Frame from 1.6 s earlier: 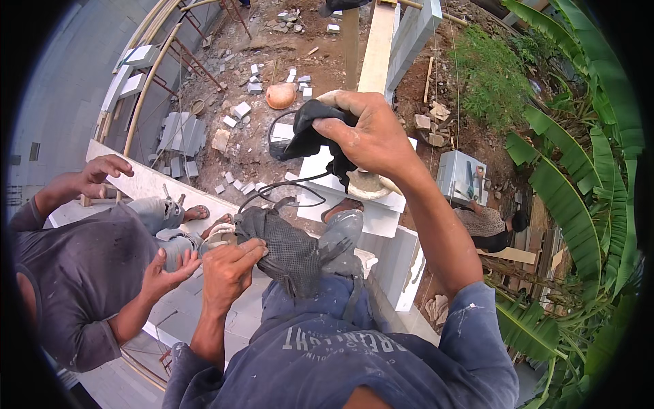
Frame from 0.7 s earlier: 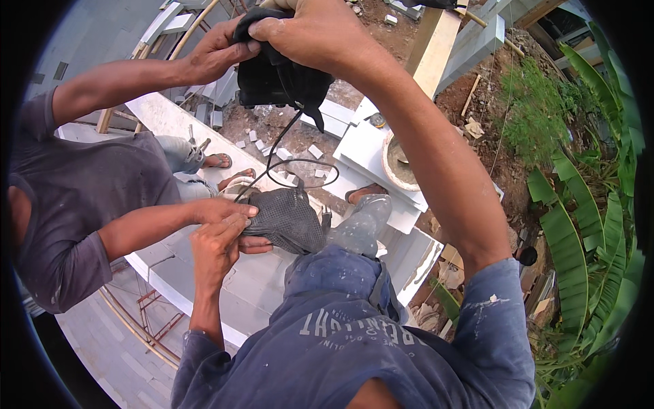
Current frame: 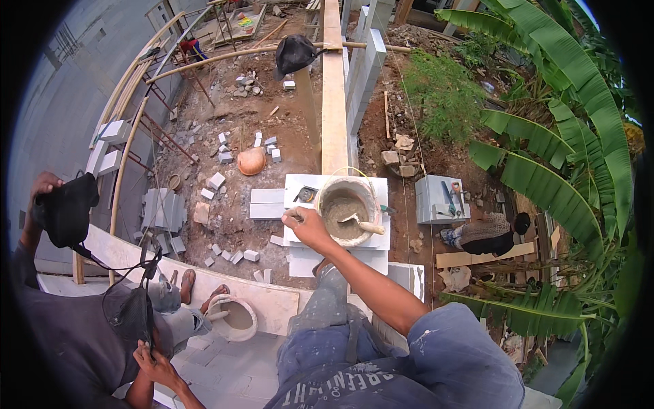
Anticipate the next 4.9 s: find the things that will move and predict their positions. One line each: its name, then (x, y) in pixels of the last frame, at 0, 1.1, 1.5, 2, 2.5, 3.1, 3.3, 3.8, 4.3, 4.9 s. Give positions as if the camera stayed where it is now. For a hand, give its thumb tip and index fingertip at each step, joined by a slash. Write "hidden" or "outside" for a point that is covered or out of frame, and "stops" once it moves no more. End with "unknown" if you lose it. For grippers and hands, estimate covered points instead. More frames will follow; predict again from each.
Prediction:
mortar-caked red bucket with yellow handle: (346, 212) (349, 211) (357, 218) (366, 234) (369, 234) (373, 233) (368, 233) (369, 229) (358, 214) (355, 206)
trowel with wooden handle: (358, 222) (354, 218) (363, 223) (386, 241) (388, 250) (378, 258) (377, 262) (384, 276) (417, 335) (414, 346)
left hand: (149, 351)/(141, 341) (304, 187)/(299, 184) (333, 187)/(332, 185) (374, 224)/(372, 213) (374, 223)/(371, 212) (380, 226)/(380, 212) (382, 230)/(384, 215) (377, 213)/(375, 206) (354, 183)/(351, 178) (351, 175)/(349, 168)
right hand: (284, 218)/(287, 217) (349, 233)/(352, 226) (364, 237)/(364, 232) (382, 246)/(389, 246) (381, 257)/(385, 260) (378, 255)/(376, 263) (381, 254)/(379, 262) (390, 277)/(383, 285) (411, 337)/(413, 339) (403, 348)/(406, 350)

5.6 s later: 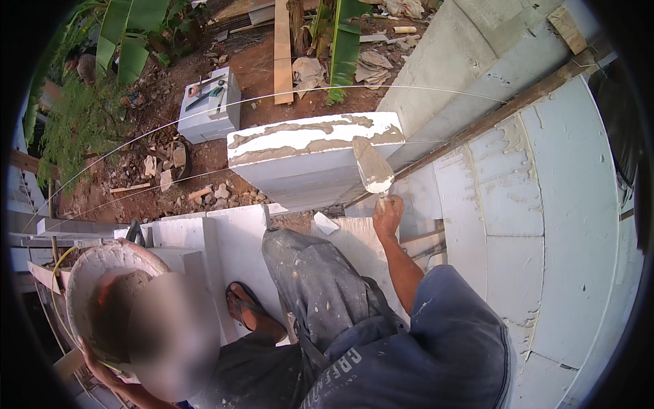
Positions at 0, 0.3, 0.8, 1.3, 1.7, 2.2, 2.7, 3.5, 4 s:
mortar-caked red bucket with yellow handle: (121, 305) (133, 305) (129, 315) (132, 306) (132, 309) (136, 315) (132, 313) (136, 320) (140, 318)
trowel with wooden handle: (382, 190) (347, 188) (174, 258) (189, 269) (313, 144) (411, 120) (424, 152) (382, 139) (304, 145)
left hand: (81, 340)/(87, 328) (84, 326)/(90, 318) (89, 325)/(87, 311) (86, 324)/(89, 314) (80, 329)/(84, 322) (88, 349)/(92, 338) (85, 346)/(87, 336) (87, 351)/(90, 341) (95, 358)/(99, 347)
right hand: (378, 206)/(384, 196) (335, 219)/(336, 211) (176, 264)/(179, 252) (190, 271)/(213, 263) (315, 158)/(329, 150) (416, 135)/(422, 133) (416, 172)/(430, 166) (368, 155)/(378, 152) (311, 174)/(312, 164)

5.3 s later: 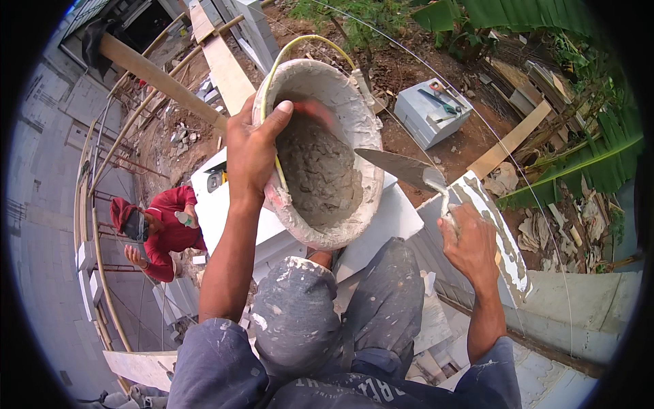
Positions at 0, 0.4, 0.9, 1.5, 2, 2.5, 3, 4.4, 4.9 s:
mortar-caked red bucket with yellow handle: (319, 153) (300, 163) (248, 173) stops
trowel with wooden handle: (441, 192) (395, 135) (267, 167) (273, 165) stops
clear plastic bottle with green label: (185, 218) (185, 218) (185, 218) (185, 218) (196, 264) (195, 245) (211, 242) (211, 236) (195, 273)
left hand: (297, 100)/(292, 88) (261, 119)/(262, 108) (188, 216)/(202, 199) (279, 403)/(271, 406) (276, 408)/outside (272, 408)/outside outside (270, 407)/outside (274, 400)/(278, 405)
right hand: (449, 223)/(457, 219) (409, 161)/(413, 149) (264, 175)/(252, 179) (202, 293)/(185, 255) (194, 281)/(181, 258) (157, 259)/(171, 222) (186, 228)/(199, 219) (191, 224)/(202, 213) (187, 310)/(169, 273)

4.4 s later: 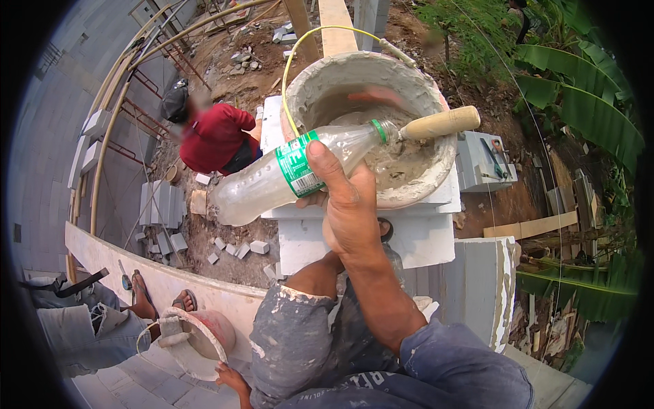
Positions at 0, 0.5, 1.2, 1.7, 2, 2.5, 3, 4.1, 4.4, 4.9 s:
clear plastic bottle with green label: (296, 169) (189, 252) (206, 328) (212, 328) (213, 328) (220, 329) (225, 330) (240, 337) stops
left hand: (219, 361)/(215, 367) (227, 356)/(227, 361) (232, 353)/(227, 363) (232, 352)/(229, 363) (234, 353)/(231, 363) (233, 353)/(234, 366) (233, 354)/(231, 367) (233, 357)/(229, 366) (232, 361)/(237, 371) (223, 362)/(229, 374)
right hand: (316, 146)/(312, 139) (223, 239)/(222, 186) (215, 329)/(206, 311) (221, 333)/(213, 315) (219, 336)/(213, 317) (226, 335)/(215, 318) (226, 339)/(218, 318) (254, 341)/(234, 325) (231, 316)/(220, 302) (383, 120)/(377, 109)

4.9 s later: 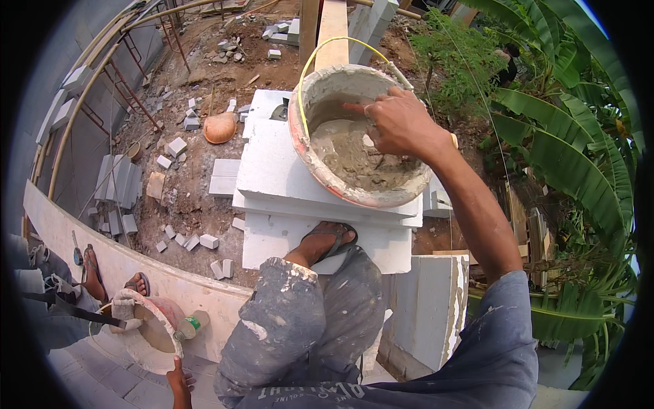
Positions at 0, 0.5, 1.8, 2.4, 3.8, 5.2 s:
mortar-caked red bucket with yellow handle: (360, 136) (360, 136) (378, 153) (391, 155) (405, 149) (377, 143)
trowel with wooden handle: (380, 146) (384, 95) (383, 153) (401, 115) (457, 97) (419, 138)
left hand: (174, 358)/(180, 372) (271, 99)/(272, 107) (354, 122)/(345, 104) (389, 92)/(381, 92) (413, 92)/(405, 92) (337, 94)/(339, 101)
right hand: (372, 131)/(367, 121) (404, 112)/(399, 99) (380, 150)/(373, 163) (410, 121)/(410, 111) (473, 130)/(469, 100) (397, 138)/(405, 144)

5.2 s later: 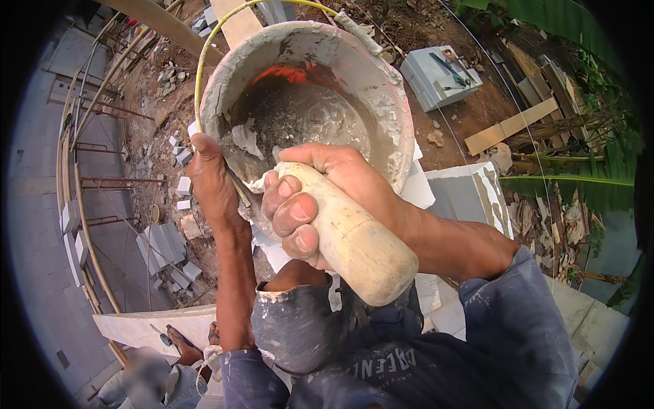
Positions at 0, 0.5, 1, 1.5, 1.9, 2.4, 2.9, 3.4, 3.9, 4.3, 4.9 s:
mortar-caked red bucket with yellow handle: (307, 123) (322, 121) (341, 107) (341, 107) (342, 106) (338, 114) (344, 113) (331, 107) (321, 107) (327, 106) (319, 111)
trowel with wooden handle: (284, 174) (374, 111) (340, 25) (382, 29) (387, 21) (388, 121) (361, 90) (380, 133) (362, 111) (331, 48) (329, 142)
left hand: (208, 135)/(230, 121) (225, 73)/(256, 72) (283, 24)/(299, 40) (308, 25)/(318, 34) (318, 22)/(321, 35) (301, 38)/(304, 45) (291, 41)/(301, 44) (272, 46)/(282, 51) (258, 48)/(269, 50) (257, 49)/(273, 52) (262, 54)/(279, 55)
right hand: (287, 152)/(286, 174) (390, 141)/(394, 131) (369, 28)/(367, 19) (410, 45)/(410, 34) (417, 50)/(423, 40) (400, 151)/(410, 149) (380, 117)/(386, 111) (391, 155)/(403, 151) (383, 151)/(393, 135) (371, 77)/(376, 67) (339, 163)/(349, 165)

